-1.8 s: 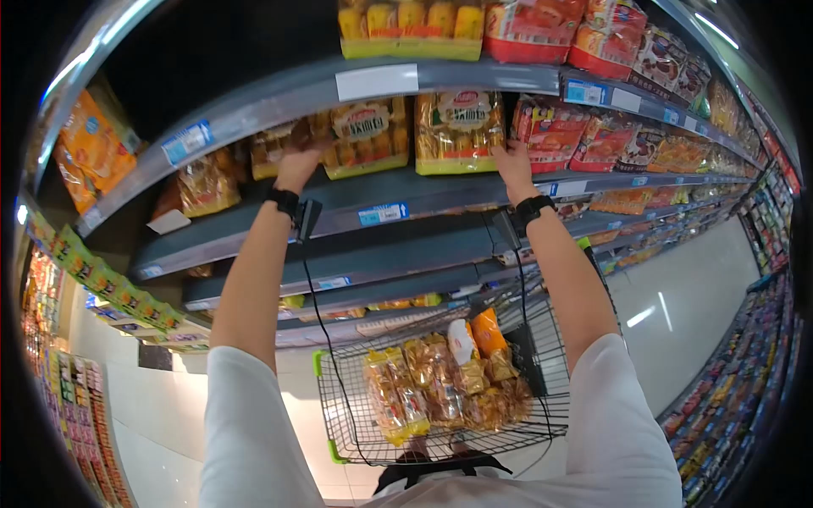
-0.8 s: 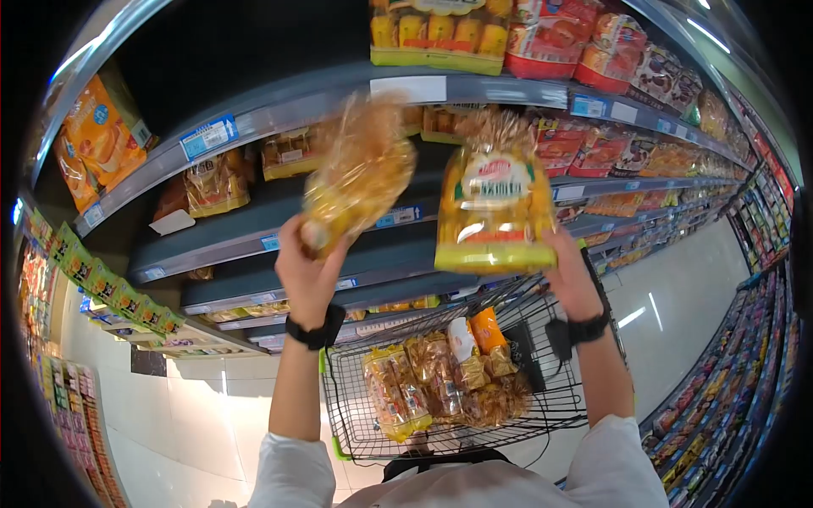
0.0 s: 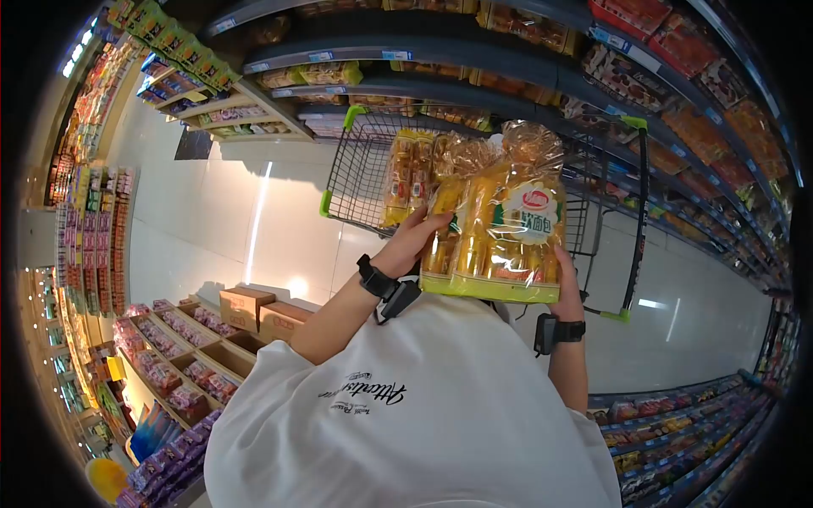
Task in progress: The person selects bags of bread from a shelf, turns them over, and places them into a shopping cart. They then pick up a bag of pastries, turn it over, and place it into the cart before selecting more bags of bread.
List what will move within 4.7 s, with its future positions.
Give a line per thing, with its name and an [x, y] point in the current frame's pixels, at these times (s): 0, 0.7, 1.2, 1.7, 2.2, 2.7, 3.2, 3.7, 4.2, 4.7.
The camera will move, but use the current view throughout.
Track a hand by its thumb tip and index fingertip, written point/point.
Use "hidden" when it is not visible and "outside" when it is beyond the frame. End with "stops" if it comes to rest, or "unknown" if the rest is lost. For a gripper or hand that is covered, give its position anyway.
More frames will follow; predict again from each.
yellow soft bread bag: [447, 210] [380, 169] [347, 161] [320, 134] [314, 136] [272, 143] [290, 156] hidden hidden hidden
yellow soft bread bag: [506, 231] [458, 200] [480, 196] [451, 189] [420, 175] [336, 156] [361, 176] [372, 197] [354, 190] [338, 186]
left hand: [446, 215]/[449, 206] [373, 194]/[384, 167] [295, 153]/[325, 143] [278, 123]/[307, 111] [272, 121]/[301, 120] [247, 145]/[276, 138] [277, 175]/[302, 172] unknown
right hand: [558, 244]/[539, 237] [519, 220]/[511, 194] [503, 211]/[477, 187] [497, 224]/[484, 196] [467, 202]/[449, 180] [369, 164]/[363, 155] [378, 174]/[395, 159] [366, 191]/[374, 172] [369, 173]/[393, 157] [322, 188]/[361, 160]

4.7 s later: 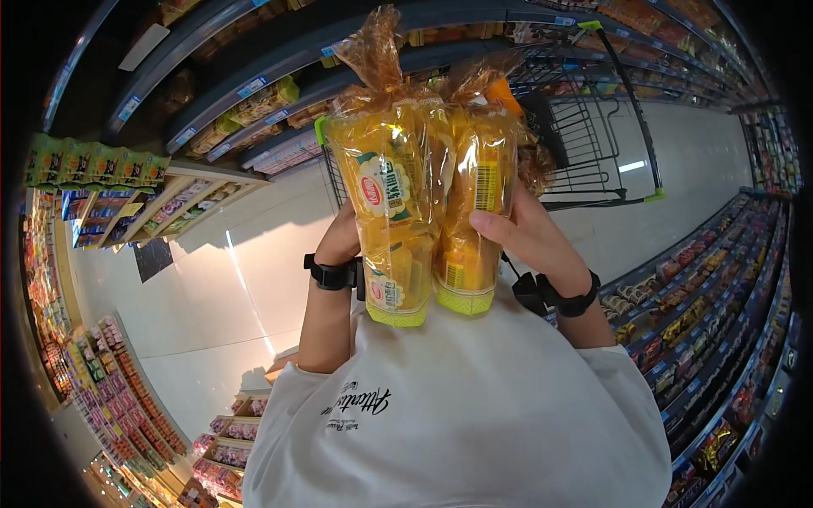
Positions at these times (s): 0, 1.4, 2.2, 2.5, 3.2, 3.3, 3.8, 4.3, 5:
yellow soft bread bag: hidden [446, 173] [414, 187] [424, 186] [393, 150] [396, 153] [385, 151] [422, 158] [457, 178]
yellow soft bread bag: [475, 203] [522, 190] [522, 178] [519, 173] [544, 161] [545, 160] [538, 159] [539, 170] [443, 174]
right hand: [475, 215]/[470, 162] [513, 177]/[513, 146] [530, 192]/[550, 139] [523, 192]/[548, 136] [594, 183]/[613, 136] [593, 183]/[614, 136] [589, 179]/[603, 133] [555, 180]/[565, 131] [529, 182]/[512, 155]

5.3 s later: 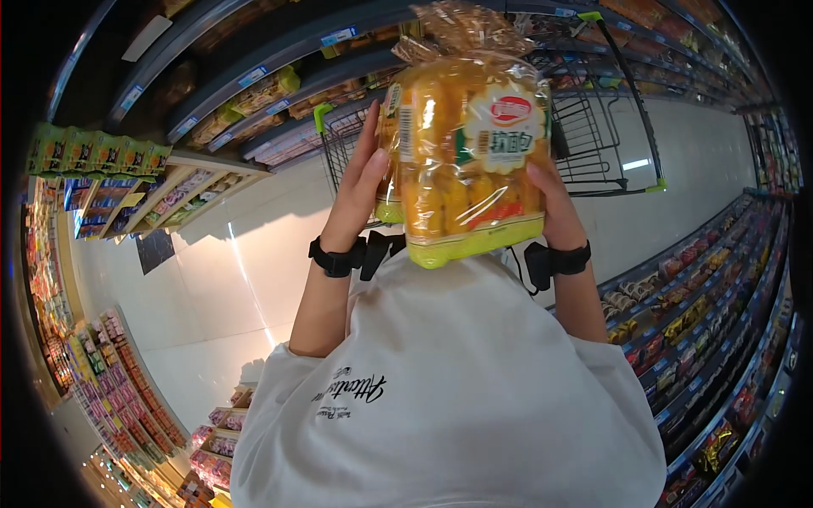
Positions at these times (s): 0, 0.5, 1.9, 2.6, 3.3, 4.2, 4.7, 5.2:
yellow soft bread bag: [473, 155] [499, 158] [531, 184] [582, 249] hidden [505, 86] [290, 88] [357, 133]
yellow soft bread bag: [391, 152] [406, 147] [437, 129] [537, 165] [465, 156] [418, 31] [342, 81] [294, 122]
left hand: [393, 156]/[376, 108] [416, 193]/[404, 128] [438, 247]/[401, 128] [506, 272]/[528, 148] [415, 123]/[438, 103] [389, 184]/[319, 70] [235, 145]/[262, 108] [296, 151]/[312, 138]
right hand: [528, 163]/[511, 140] [555, 168]/[531, 148] unknown

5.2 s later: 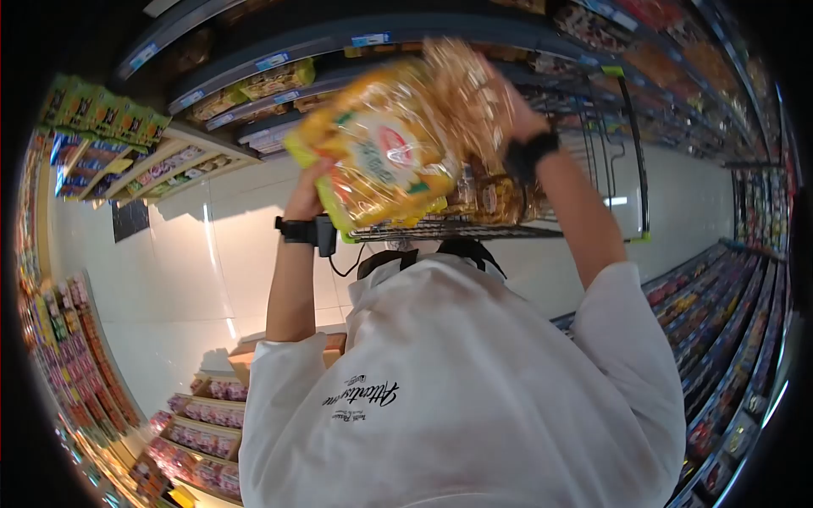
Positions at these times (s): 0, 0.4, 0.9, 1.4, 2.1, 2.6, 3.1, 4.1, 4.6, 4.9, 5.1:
yellow soft bread bag: [387, 152] [402, 178] [379, 164] [364, 159] stops
yellow soft bread bag: [324, 127] [368, 181] [350, 177] [337, 169] stops
wire shopping cart with green corners: [489, 165] [489, 165] [489, 165] [489, 165] [489, 165] [489, 165] [489, 165] [500, 170] [531, 174] [545, 173] [558, 175]
left hand: [324, 160]/[339, 147] [367, 165]/[358, 153] [359, 130]/[351, 138] [363, 151]/[356, 143] [371, 176]/[369, 170] [410, 185]/[391, 182] [371, 175]/[371, 179] [356, 239]/[342, 232] [395, 230]/[383, 231] [426, 229]/[415, 225] [443, 226]/[433, 222]
right hand: [473, 111]/[466, 74] [444, 167]/[435, 168] [388, 152]/[389, 153] [374, 146]/[388, 134] [426, 146]/[434, 147] [406, 182]/[422, 182] [436, 193]/[430, 192] [558, 246]/[563, 242] [589, 248]/[591, 242] [605, 244]/[606, 238] [617, 244]/[617, 241]

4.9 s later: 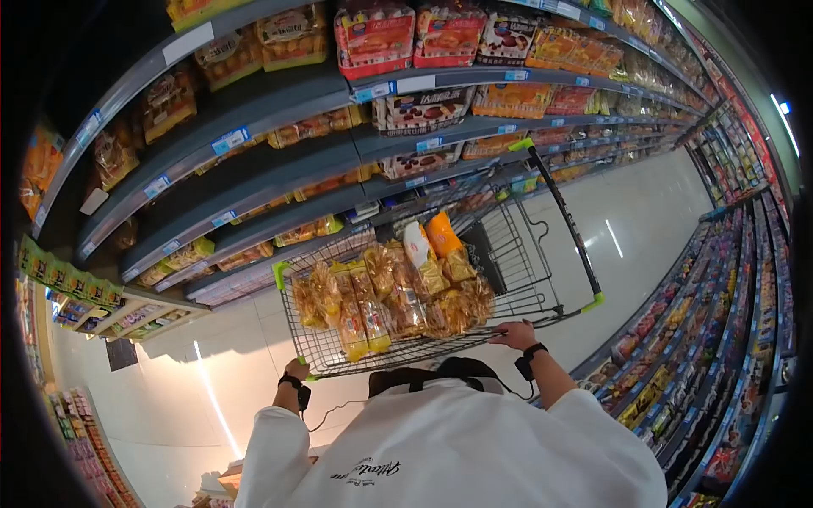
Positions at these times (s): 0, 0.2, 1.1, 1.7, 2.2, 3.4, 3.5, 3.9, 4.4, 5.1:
wire shopping cart with green corners: [426, 282] [446, 276] [483, 256] [490, 253] stops
red pastry bag: [375, 41] [375, 41] [375, 41] [375, 41] [375, 44] [530, 177] [550, 195] [599, 242] [608, 234] [615, 221]
left hand: [310, 369]/[304, 366] [328, 362]/[322, 360] [406, 345]/[383, 350] [371, 53]/[345, 41] [373, 40]/[346, 22] [527, 173]/[489, 154] [557, 200]/[517, 179] [633, 250]/[598, 222] [631, 274]/[598, 245] [642, 272]/[622, 232]
right hand: [489, 342]/[496, 332] [512, 333]/[518, 327] [571, 293]/[573, 292] [508, 36]/[505, 22] [469, 24]/[474, 1] [574, 149]/[550, 136] [595, 164]/[570, 154] [641, 209]/[621, 184] [659, 203]/[638, 187] [663, 192]/[636, 180]

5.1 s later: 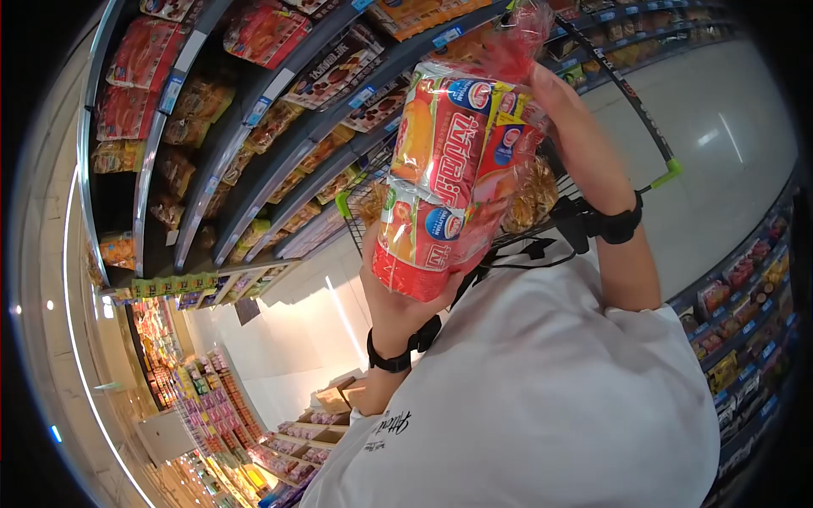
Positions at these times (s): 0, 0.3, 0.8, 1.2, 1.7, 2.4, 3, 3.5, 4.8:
left hand: [464, 284]/[393, 215] [389, 230]/[415, 189] [416, 199]/[485, 201] [389, 208]/[433, 194] [358, 214]/[399, 186] [379, 230]/[404, 200] [375, 254]/[371, 216] [344, 245]/[383, 205] [394, 227]/[403, 200]
right hand: [535, 77]/[512, 65] [530, 69]/[513, 62] [505, 88]/[499, 78] [519, 94]/[495, 83] [512, 121]/[477, 107] [499, 139]/[488, 106] [509, 129]/[488, 112] [509, 138]/[503, 96] [497, 174]/[488, 108]

